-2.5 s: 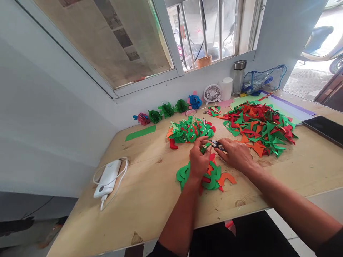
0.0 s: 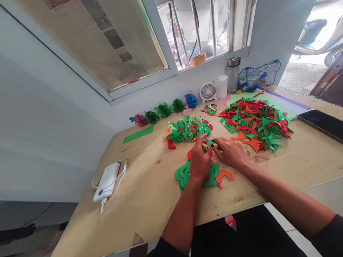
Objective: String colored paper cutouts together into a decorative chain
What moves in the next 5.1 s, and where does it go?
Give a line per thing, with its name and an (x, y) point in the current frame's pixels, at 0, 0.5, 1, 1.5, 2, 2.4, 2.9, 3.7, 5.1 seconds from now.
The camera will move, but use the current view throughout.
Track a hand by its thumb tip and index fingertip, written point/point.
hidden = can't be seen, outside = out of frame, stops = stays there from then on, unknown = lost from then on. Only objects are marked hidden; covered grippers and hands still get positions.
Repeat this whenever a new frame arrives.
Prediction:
small metal pliers with blue handles: (215, 144) (218, 141) (222, 141) (227, 139) (226, 139) hidden hidden hidden hidden
green paper cutout: (208, 144) (195, 144) (194, 146) stops
left hand: (210, 147)/(207, 135) (206, 142)/(201, 136) (205, 144)/(203, 138) (203, 143)/(202, 139) stops
right hand: (214, 147)/(213, 143) (217, 144)/(218, 140) (222, 145)/(223, 140) (228, 141)/(228, 137) (223, 137)/(223, 137) (209, 136)/(208, 138) (207, 138)/(210, 143) (211, 133)/(212, 136) (209, 138)/(209, 138)

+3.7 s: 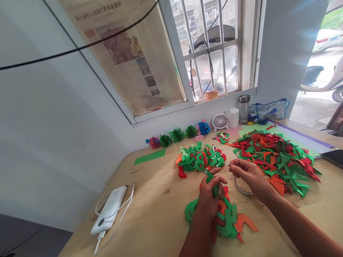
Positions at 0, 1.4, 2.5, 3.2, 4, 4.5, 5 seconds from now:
green paper cutout: (211, 178) (211, 179) (213, 178) (219, 179) (225, 181) (231, 182) (235, 183)
left hand: (220, 176)/(219, 169) (220, 175)/(219, 169) (226, 175)/(221, 169) (231, 178)/(231, 176) (238, 184)/(239, 184) (232, 180)/(230, 178) (233, 181)/(228, 172)
right hand: (230, 166)/(229, 169) (228, 172)/(227, 171) (225, 179)/(222, 170) (227, 178)/(223, 166) (227, 176)/(224, 163) (230, 170)/(229, 159) (229, 170)/(228, 161)

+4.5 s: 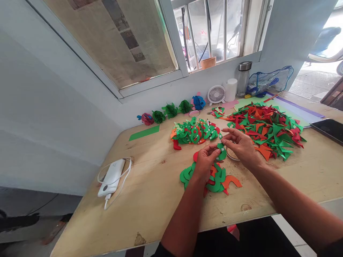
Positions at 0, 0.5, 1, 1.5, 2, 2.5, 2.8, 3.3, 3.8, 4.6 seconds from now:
green paper cutout: (221, 151) (225, 152) (222, 152) (222, 150) (220, 149) (214, 147) (214, 147) (215, 150) (216, 149) (214, 145)
left hand: (223, 149)/(221, 148) (224, 150)/(219, 143) (218, 149)/(216, 143) (226, 156)/(221, 141) (223, 155)/(221, 141) (215, 148)/(214, 146) (216, 146)/(212, 145) (218, 145)/(213, 144) (217, 145)/(217, 147) (217, 146)/(216, 143)
right hand: (222, 140)/(222, 131) (221, 141)/(221, 133) (221, 140)/(221, 133) (223, 139)/(223, 132) (223, 140)/(222, 133) (221, 141)/(221, 133) (219, 143)/(219, 133) (218, 144)/(217, 136) (219, 144)/(219, 134) (220, 146)/(214, 130)

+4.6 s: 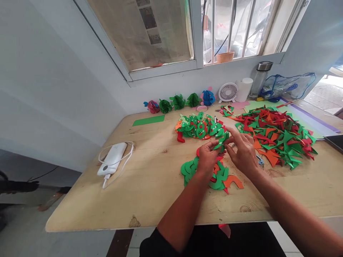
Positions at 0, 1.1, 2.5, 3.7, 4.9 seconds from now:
right hand: (228, 145)/(225, 127) (224, 144)/(218, 133) (229, 142)/(226, 139) (226, 144)/(227, 134) (225, 144)/(225, 133)

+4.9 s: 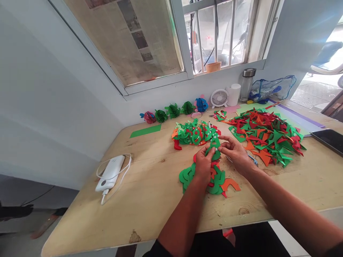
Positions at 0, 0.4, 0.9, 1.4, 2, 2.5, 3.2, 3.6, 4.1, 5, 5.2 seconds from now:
green paper cutout: (214, 148) (214, 149) (217, 146) (216, 148) (226, 150) (216, 139) hidden hidden hidden hidden hidden
left hand: (217, 147)/(216, 146) (217, 147)/(217, 147) (219, 149)/(218, 145) (217, 147)/(217, 150) (229, 155)/(226, 161) (217, 143)/(215, 152) (197, 159)/(197, 159) (202, 168)/(200, 166) (195, 162)/(194, 164) (203, 152)/(200, 144) (215, 152)/(217, 149)
right hand: (218, 148)/(218, 137) (218, 148)/(217, 138) (219, 147)/(219, 137) (223, 141)/(220, 137) (226, 139)/(227, 134) (235, 134)/(234, 131) (235, 133)/(234, 131) (233, 136)/(233, 132) (227, 140)/(226, 134) (217, 151)/(214, 137) (218, 150)/(214, 136)

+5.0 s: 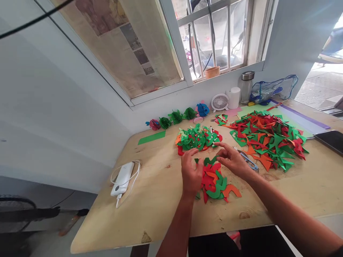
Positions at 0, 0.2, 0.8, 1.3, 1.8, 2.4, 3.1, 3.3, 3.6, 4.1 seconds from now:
green paper cutout: (210, 161) (209, 159) (212, 152) (214, 154) (214, 155) (214, 155) (215, 155) (214, 155) (213, 157) (211, 161)
left hand: (202, 160)/(199, 152) (214, 160)/(217, 156) (214, 152)/(213, 151) (214, 154)/(216, 153) (213, 156)/(217, 154) (215, 155)/(217, 152) (215, 155)/(217, 153) (215, 155)/(217, 153) (213, 156)/(217, 155) (213, 157)/(216, 159)
right hand: (216, 158)/(213, 145) (217, 157)/(213, 144) (218, 151)/(216, 151) (215, 152)/(215, 155) stops

